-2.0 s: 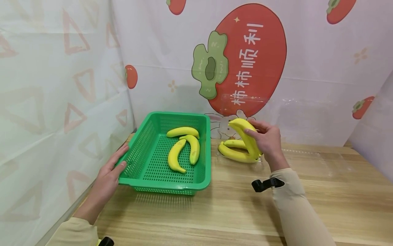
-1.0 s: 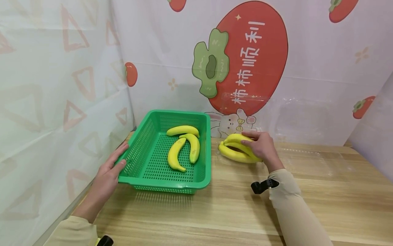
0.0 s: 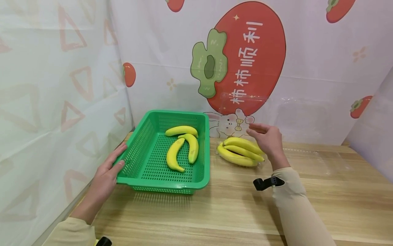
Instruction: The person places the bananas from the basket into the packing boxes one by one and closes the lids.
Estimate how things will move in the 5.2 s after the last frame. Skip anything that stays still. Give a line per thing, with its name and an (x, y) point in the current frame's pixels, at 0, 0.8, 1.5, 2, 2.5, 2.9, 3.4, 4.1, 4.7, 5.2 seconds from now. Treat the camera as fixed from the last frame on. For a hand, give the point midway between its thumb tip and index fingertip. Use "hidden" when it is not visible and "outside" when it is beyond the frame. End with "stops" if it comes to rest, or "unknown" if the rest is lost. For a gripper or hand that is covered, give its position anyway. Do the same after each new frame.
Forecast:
left hand: (124, 150) (124, 151) (124, 148) (140, 126) (184, 101) (205, 86) (218, 86) (222, 92) (223, 93) (221, 100)
right hand: (249, 127) (250, 125) (257, 119) (275, 109) (284, 91) (289, 84) unknown

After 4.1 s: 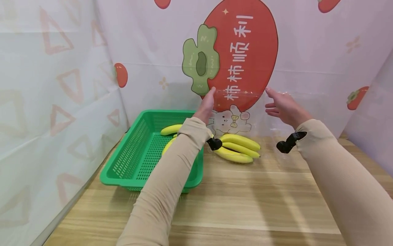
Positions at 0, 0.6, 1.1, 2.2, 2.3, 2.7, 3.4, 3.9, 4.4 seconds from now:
clear plastic clamshell box: (237, 128) (237, 128) (239, 128) (239, 137) stops
left hand: (214, 89) (215, 90) (213, 98) (229, 132) unknown
right hand: (268, 89) (269, 93) (273, 97) (266, 134) (266, 134) (265, 137) (273, 139) (264, 146) (267, 148)

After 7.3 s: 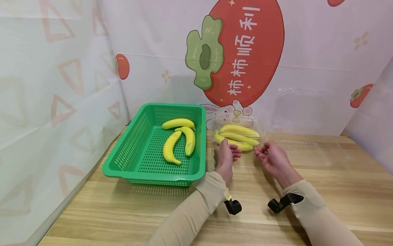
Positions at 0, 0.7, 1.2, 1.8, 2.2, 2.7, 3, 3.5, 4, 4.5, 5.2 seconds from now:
left hand: (233, 144) (234, 143) (240, 141) (254, 136) (254, 130) (236, 121) (222, 117) (186, 125) (157, 135) (140, 143) (131, 139)
right hand: (264, 145) (262, 142) (265, 135) (270, 129) (270, 129) (267, 130) (266, 130) (262, 129) (261, 130) stops

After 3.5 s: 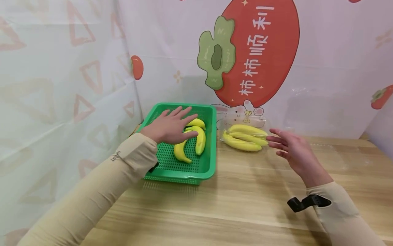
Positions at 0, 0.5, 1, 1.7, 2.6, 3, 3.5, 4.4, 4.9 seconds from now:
left hand: (197, 125) (169, 133) (152, 141) (144, 137) (141, 136) stops
right hand: (273, 130) (272, 131) (271, 133) (270, 133) (257, 117) (233, 109) (211, 94) (179, 98) (176, 121)

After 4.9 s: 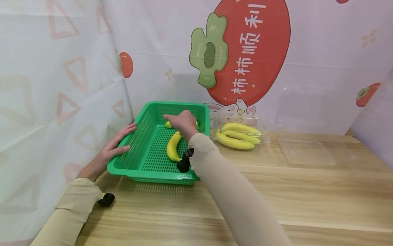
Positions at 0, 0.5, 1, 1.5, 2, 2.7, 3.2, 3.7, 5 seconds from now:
yellow banana: (172, 147) (172, 147) (172, 149) (175, 144) (173, 138) (177, 125) (174, 114) (173, 110) (174, 108)
right hand: (169, 120) (170, 134) (167, 149) (171, 145) (170, 137) (171, 124) (169, 109) (168, 106) (169, 104)

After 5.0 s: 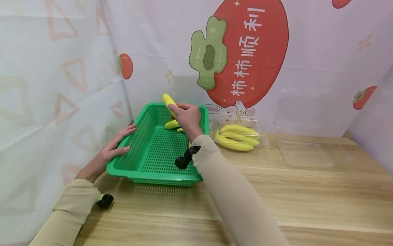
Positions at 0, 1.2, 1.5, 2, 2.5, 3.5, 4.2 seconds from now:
yellow banana: (174, 109) (180, 103) (191, 100) (205, 102) (216, 104) (243, 116) (264, 118)
right hand: (169, 105) (176, 99) (187, 96) (204, 97) (215, 100) (245, 111) (266, 115)

